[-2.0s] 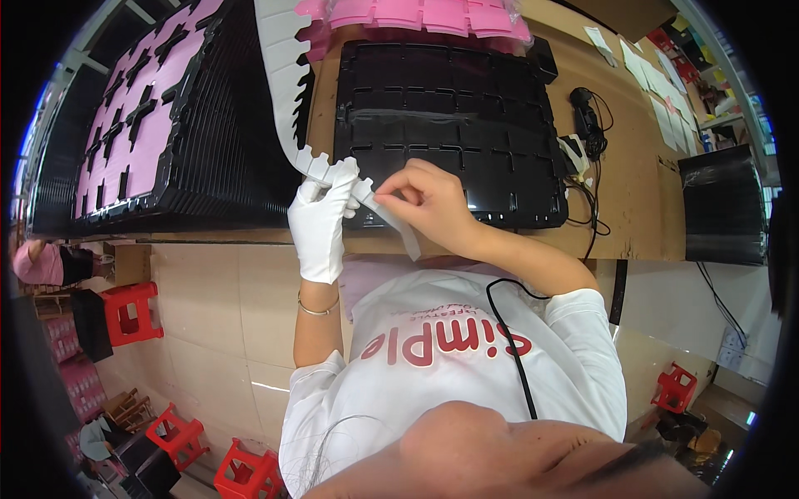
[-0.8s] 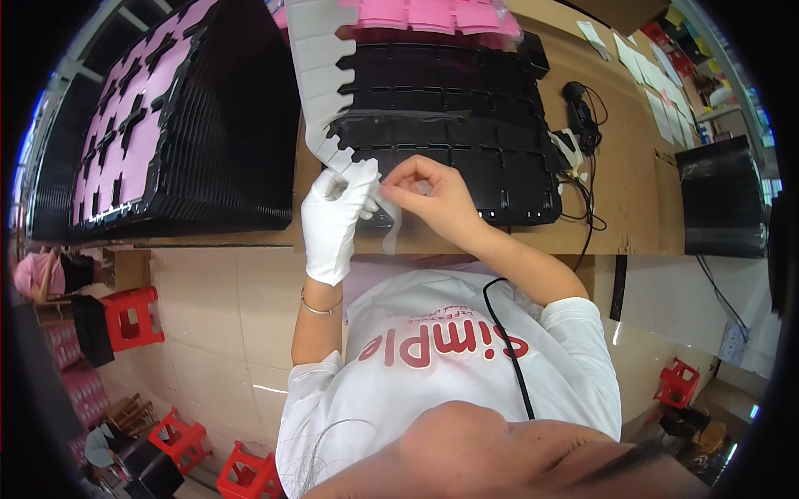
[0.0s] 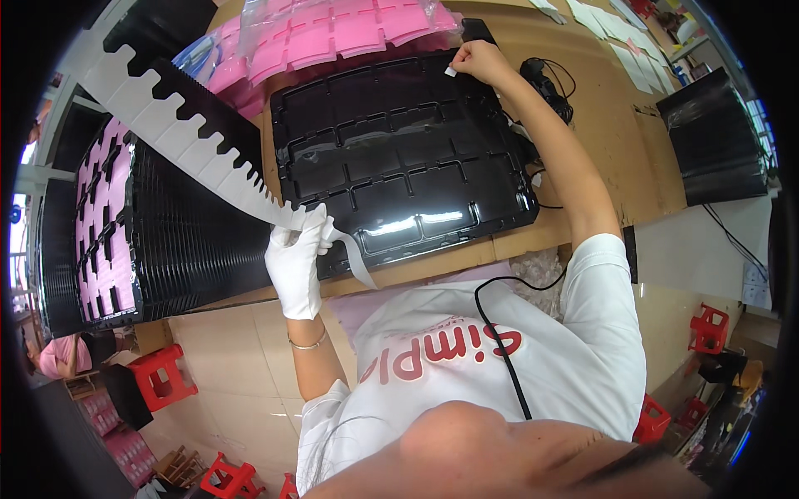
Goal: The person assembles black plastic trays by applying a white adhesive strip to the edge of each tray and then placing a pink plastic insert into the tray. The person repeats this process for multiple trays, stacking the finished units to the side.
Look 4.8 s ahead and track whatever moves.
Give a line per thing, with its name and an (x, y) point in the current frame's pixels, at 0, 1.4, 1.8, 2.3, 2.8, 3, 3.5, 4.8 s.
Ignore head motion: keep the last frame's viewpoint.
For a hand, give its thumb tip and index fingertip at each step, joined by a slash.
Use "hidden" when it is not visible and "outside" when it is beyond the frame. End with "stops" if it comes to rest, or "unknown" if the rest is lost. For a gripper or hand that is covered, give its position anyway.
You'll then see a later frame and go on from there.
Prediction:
white adhesive tab strip: (206, 168) (312, 162) (302, 167) (224, 224) (283, 220) stops
pink insert sheet: hidden hidden hidden hidden hidden (372, 22) (331, 33) (396, 148)
small white adhesive tab: hidden (493, 191) (505, 235) hidden hidden hidden hidden hidden
left hand: (320, 211)/(311, 206) (392, 208)/(382, 216) (383, 211)/(370, 221) (393, 288)/(390, 287) (396, 281)/(379, 261) (365, 308)/(342, 294) (259, 199)/(273, 198) (314, 231)/(301, 217)
right hand: (452, 67)/(458, 64) (499, 189)/(505, 186) (517, 230)/(519, 224) (562, 298)/(568, 293) (436, 54)/(434, 45) (363, 41)/(360, 30) (362, 14)/(363, 12) (502, 192)/(503, 185)

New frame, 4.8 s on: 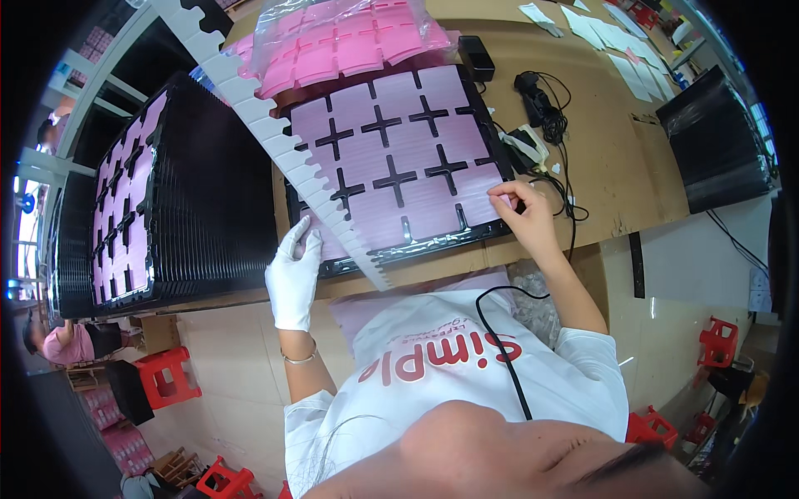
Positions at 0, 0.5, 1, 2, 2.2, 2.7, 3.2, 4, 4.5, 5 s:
white adhesive tab strip: (281, 150) (281, 150) (281, 150) (281, 150) (281, 150) (281, 150) (281, 150) (273, 201) (262, 201) (297, 189)
black plastic tray: (395, 162) (395, 162) (395, 162) (386, 166) (346, 164) (125, 188) (127, 208) stops
pink insert sheet: (393, 160) (397, 159) (397, 159) (384, 161) (342, 161) (121, 187) (123, 208) stops
left hand: (316, 235)/(304, 222) (313, 232)/(295, 226) (323, 127)/(313, 109) (305, 228)/(291, 215) (231, 241)/(203, 216) (79, 283)/(77, 275) (158, 241)/(137, 221) (316, 228)/(323, 227) (287, 230)/(291, 226) (326, 236)/(329, 235)
right hand: (494, 201)/(494, 194) (504, 184)/(508, 178) (439, 94)/(443, 75) (512, 198)/(509, 158) (561, 194)/(552, 147) (561, 191)/(544, 159) (535, 197)/(521, 160) (384, 269)/(379, 249) (373, 281)/(369, 263) (369, 273)/(368, 253)

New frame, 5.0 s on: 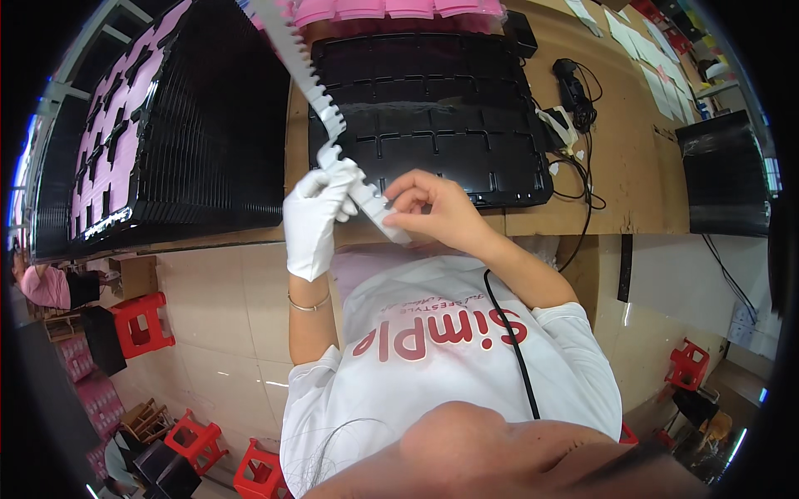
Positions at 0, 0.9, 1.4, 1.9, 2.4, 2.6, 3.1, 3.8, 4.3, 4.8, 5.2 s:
white adhesive tab strip: (330, 115) (324, 95) (332, 92) (334, 95) (331, 101) (329, 102) (319, 58) (321, 62) (330, 112) (300, 131) (298, 131)
small white adhesive tab: hidden hidden hidden hidden hidden (371, 189) (490, 56) (476, 93) hidden hidden hidden
left hand: (347, 175)/(350, 175) (334, 180)/(337, 181) (341, 174)/(344, 172) (341, 174)/(344, 171) (327, 161)/(333, 162) (329, 158)/(336, 160) (339, 162)/(343, 162) (339, 167)/(343, 168) (324, 178)/(327, 180) (320, 197)/(322, 199) (314, 196)/(317, 197)
right hand: (390, 222)/(390, 200) (344, 57)/(347, 52) (347, 58)/(355, 50) (348, 57)/(351, 54) (401, 134)/(391, 138) (381, 201)/(382, 193) (491, 51)/(494, 52) (484, 87)/(483, 86) (363, 206)/(364, 199) (346, 182)/(351, 172) (360, 195)/(359, 191)

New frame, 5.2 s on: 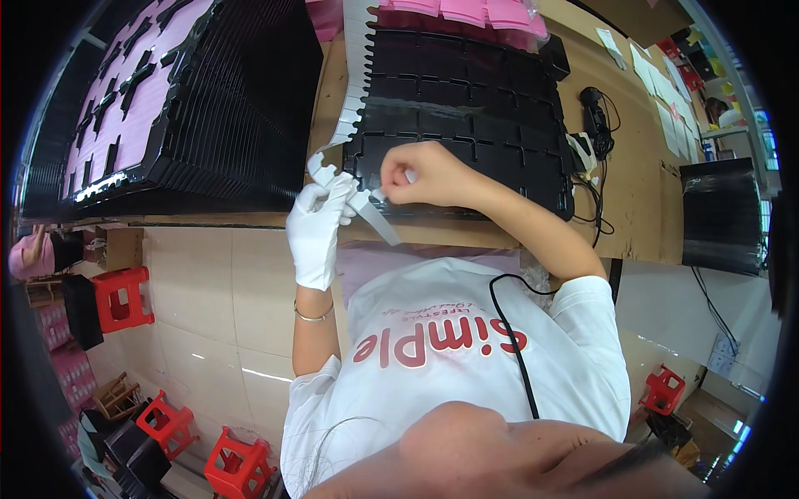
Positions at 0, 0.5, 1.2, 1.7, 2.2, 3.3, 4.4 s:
white adhesive tab strip: (350, 112) (404, 103) (477, 77) (419, 97) (439, 78) stops
pink insert sheet: hidden hidden hidden hidden outside outside (469, 119)
small white adhesive tab: hidden (418, 201) (535, 183) (572, 300) hidden hidden hidden
left hand: (344, 184)/(346, 185) (401, 169)/(395, 171) (418, 162)/(410, 169) (411, 274)/(402, 257) (408, 51)/(393, 51) outside/(361, 8) (373, 165)/(341, 183)
right hand: (393, 190)/(392, 186) (429, 212)/(432, 206) (540, 186)/(544, 183) (578, 306)/(582, 304) (560, 85)/(563, 77) (500, 20)/(514, 13) (546, 188)/(554, 179)

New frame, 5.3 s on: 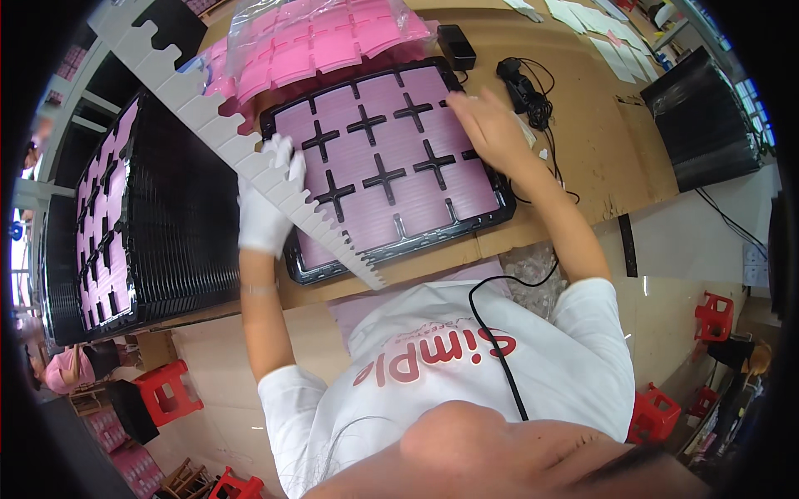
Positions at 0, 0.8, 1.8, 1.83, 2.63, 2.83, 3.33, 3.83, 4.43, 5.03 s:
white adhesive tab strip: (243, 156) (243, 156) (243, 156) (243, 156) (222, 226) (261, 205) (269, 193) (248, 191) (251, 196) (264, 206)
black plastic tray: (381, 162) (369, 164) (120, 191) (112, 207) (103, 230) stops
pink insert sheet: (380, 158) (369, 156) (115, 191) (106, 207) (100, 230) stops
small white adhesive tab: hidden hidden hidden hidden hidden hidden (344, 264) (295, 123) (298, 141) hidden
left hand: (300, 180)/(300, 151) (289, 233)/(286, 231) (65, 296)/(54, 301) (65, 288)/(47, 296) (261, 243)/(264, 229) (339, 249)/(337, 247) (291, 238)/(296, 236) (293, 240)/(300, 241) (293, 241)/(299, 241) (294, 255)/(301, 252)
right hand: (457, 119)/(446, 106) (496, 179)/(497, 145) (543, 184)/(519, 144) (544, 184)/(522, 144) (369, 285)/(361, 270) (359, 274)/(359, 267) (354, 270)/(352, 262) (292, 121)/(295, 114) (299, 131)/(302, 131) (342, 276)/(342, 270)

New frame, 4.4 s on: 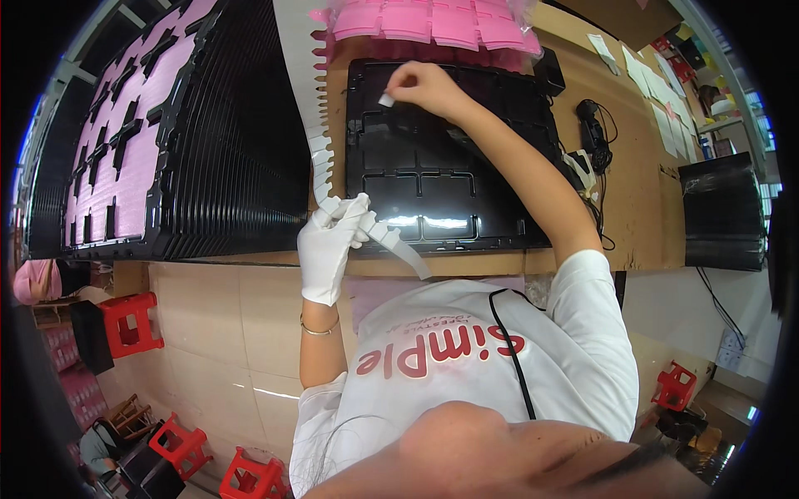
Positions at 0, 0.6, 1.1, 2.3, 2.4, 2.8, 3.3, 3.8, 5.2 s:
white adhesive tab strip: (317, 137) (336, 162) (296, 182) (377, 147) (375, 137) (352, 90) (351, 96) (419, 135) (483, 127)
small white adhesive tab: hidden (388, 248) (380, 205) hidden hidden hidden hidden hidden hidden
small white adhesive tab: hidden hidden hidden (456, 230) (517, 123) (512, 87) (518, 131) hidden hidden
left hand: (361, 201)/(364, 203) (362, 217)/(367, 215) (346, 231)/(349, 230) (385, 221)/(385, 217) (389, 214)/(389, 210) (395, 205)/(393, 202) (400, 203)/(397, 201) (442, 214)/(439, 210) (502, 222)/(493, 220)
right hand: (392, 91)/(393, 92) (403, 254)/(404, 247) (383, 203)/(388, 193) (470, 230)/(472, 226) (528, 122)/(527, 123) (514, 87)/(519, 85) (527, 127)/(526, 126) (455, 234)/(459, 229) (590, 261)/(594, 256)

